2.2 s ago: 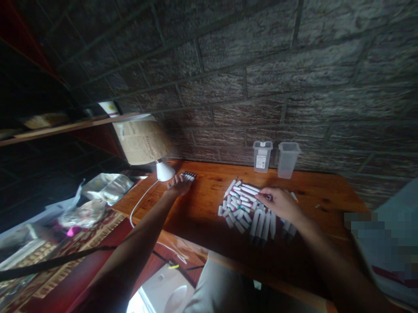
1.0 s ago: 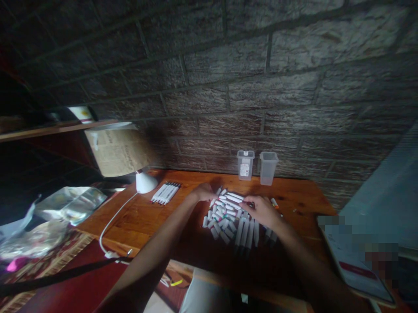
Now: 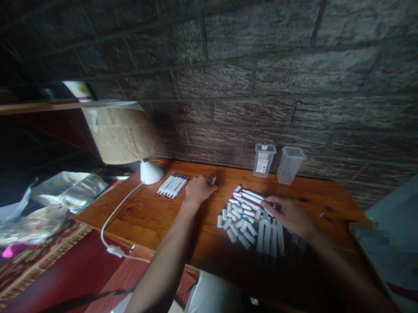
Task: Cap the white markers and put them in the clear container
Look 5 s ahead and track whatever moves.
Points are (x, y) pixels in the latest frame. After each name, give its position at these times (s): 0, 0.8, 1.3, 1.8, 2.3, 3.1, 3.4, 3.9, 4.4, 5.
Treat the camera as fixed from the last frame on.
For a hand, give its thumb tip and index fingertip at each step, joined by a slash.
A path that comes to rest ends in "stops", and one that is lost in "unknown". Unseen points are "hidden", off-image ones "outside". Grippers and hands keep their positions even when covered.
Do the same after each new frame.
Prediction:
white marker: (213, 181) hidden hidden hidden hidden (192, 192) stops
white marker: (251, 197) (251, 197) (251, 197) (251, 197) (252, 195) (256, 196) (257, 197) (189, 185) stops
left hand: (214, 187)/(209, 188) (189, 188)/(184, 189) (186, 186)/(183, 186) (188, 185)/(182, 185) (188, 186)/(183, 185) (255, 206)/(263, 199) (252, 202)/(254, 194) (186, 188)/(187, 187) (189, 188)/(186, 190) (189, 189)/(185, 189)
right hand: (263, 203)/(262, 207) (265, 203)/(264, 207) (266, 203)/(264, 205) (260, 199)/(258, 201) (260, 200)/(258, 200) unknown

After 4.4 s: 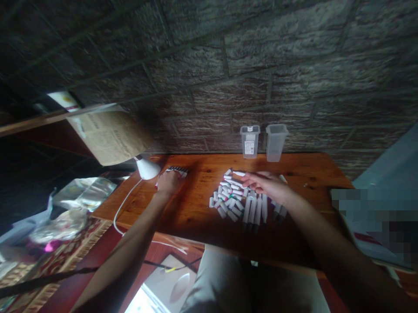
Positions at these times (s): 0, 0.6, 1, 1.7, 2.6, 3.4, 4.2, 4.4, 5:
white marker: (240, 173) (240, 173) (240, 173) (240, 173) (240, 173) (240, 175) (244, 164) (244, 163) (241, 166)
left hand: (182, 178)/(180, 180) (182, 178)/(179, 180) (173, 174)/(171, 175) (167, 180)/(164, 177) (184, 178)/(173, 169) (179, 182)/(171, 171) (181, 180)/(175, 171) (180, 180)/(176, 172) (180, 182)/(179, 175)
right hand: (245, 175)/(241, 180) (246, 176)/(242, 181) (247, 174)/(244, 179) (247, 174)/(245, 179) (248, 174)/(244, 179) (246, 175)/(245, 177) (249, 169)/(247, 166) stops

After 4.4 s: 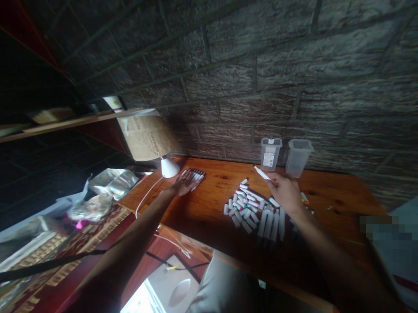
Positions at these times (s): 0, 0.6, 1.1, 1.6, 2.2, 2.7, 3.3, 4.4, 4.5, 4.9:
white marker: (263, 174) (260, 176) (253, 178) (251, 187) (207, 181) (205, 181) (199, 182) stops
left hand: (198, 181)/(194, 173) (197, 183)/(196, 176) (212, 177)/(210, 163) (244, 190)/(243, 186) (204, 184)/(204, 185) (201, 183)/(200, 185) (203, 181)/(188, 169) (202, 182)/(186, 173) stops
right hand: (268, 179)/(266, 176) (266, 180)/(263, 177) (259, 182)/(255, 178) (250, 188)/(250, 185) (261, 179)/(262, 179) (260, 181)/(261, 183) (261, 182)/(261, 185) (260, 189)/(258, 189) (261, 191)/(258, 191) (257, 195)/(254, 197)

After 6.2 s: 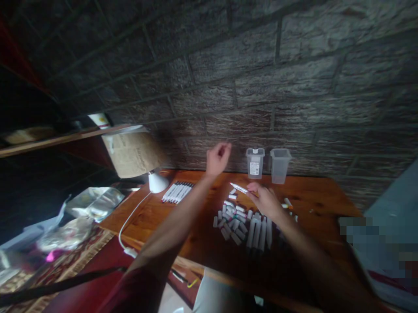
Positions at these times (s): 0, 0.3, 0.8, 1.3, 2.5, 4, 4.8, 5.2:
white marker: (240, 189) (239, 194) (213, 173) (195, 191) (196, 191) (193, 195) stops
white marker: (251, 233) (251, 233) (251, 233) (251, 233) (251, 233) (247, 225) (241, 192) (233, 193)
left hand: (229, 150)/(231, 152) (238, 201)/(239, 194) (212, 180)/(212, 180) (195, 195)/(194, 196) (195, 195)/(190, 196) (210, 198)/(206, 207) (240, 194)/(241, 195) (233, 192)/(232, 196)
right hand: (248, 193)/(247, 190) (243, 197)/(243, 195) (247, 188)/(247, 180) (248, 191)/(248, 192) (250, 207)/(249, 208) (257, 228)/(248, 227) (239, 198)/(240, 192) (238, 198)/(237, 193)

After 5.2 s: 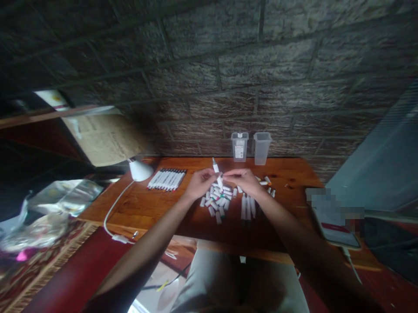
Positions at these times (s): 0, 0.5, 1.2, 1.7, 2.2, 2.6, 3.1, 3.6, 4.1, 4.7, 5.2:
white marker: (217, 173) (183, 178) (182, 180) (182, 180) (182, 180) (182, 180) (182, 180) (182, 180) (182, 180) hidden hidden
white marker: (244, 207) (244, 207) (244, 207) (244, 207) (244, 207) (244, 207) (238, 206) (236, 192) (224, 177) (186, 181) (185, 183)
left hand: (219, 174)/(217, 178) (184, 182)/(181, 185) (183, 177)/(179, 181) (169, 177)/(168, 175) (173, 187)/(174, 179) (178, 187)/(179, 177) (192, 190)/(197, 181) (187, 181)/(189, 179) (223, 173)/(223, 173) (191, 175)/(188, 179) (188, 180)/(185, 181)
right hand: (223, 179)/(222, 175) (228, 175)/(227, 173) (230, 178)/(228, 177) (232, 178)/(230, 178) (231, 179)/(229, 179) (243, 203)/(237, 202) (246, 205)/(236, 208) (233, 196)/(229, 189) (226, 183)/(225, 178) (225, 182)/(224, 181) (228, 181)/(227, 182)

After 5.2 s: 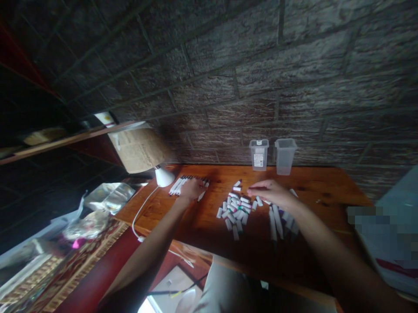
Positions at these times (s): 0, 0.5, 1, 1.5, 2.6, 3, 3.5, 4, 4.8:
white marker: (273, 225) (273, 225) (272, 227) (257, 226) (245, 188) (247, 188) (250, 183) (229, 184) (208, 185)
left hand: (206, 188)/(203, 189) (203, 188)/(200, 188) (206, 189)/(201, 191) (206, 191)/(206, 185) (224, 185)/(227, 183) (242, 187)/(243, 186) (245, 193)/(248, 191) unknown
right hand: (247, 192)/(245, 193) (271, 203)/(268, 204) (279, 221)/(265, 222) (267, 220)/(261, 227) (248, 189)/(247, 185) (246, 189)/(247, 186) (248, 188)/(249, 184) (248, 187)/(248, 184) (267, 193)/(268, 196)

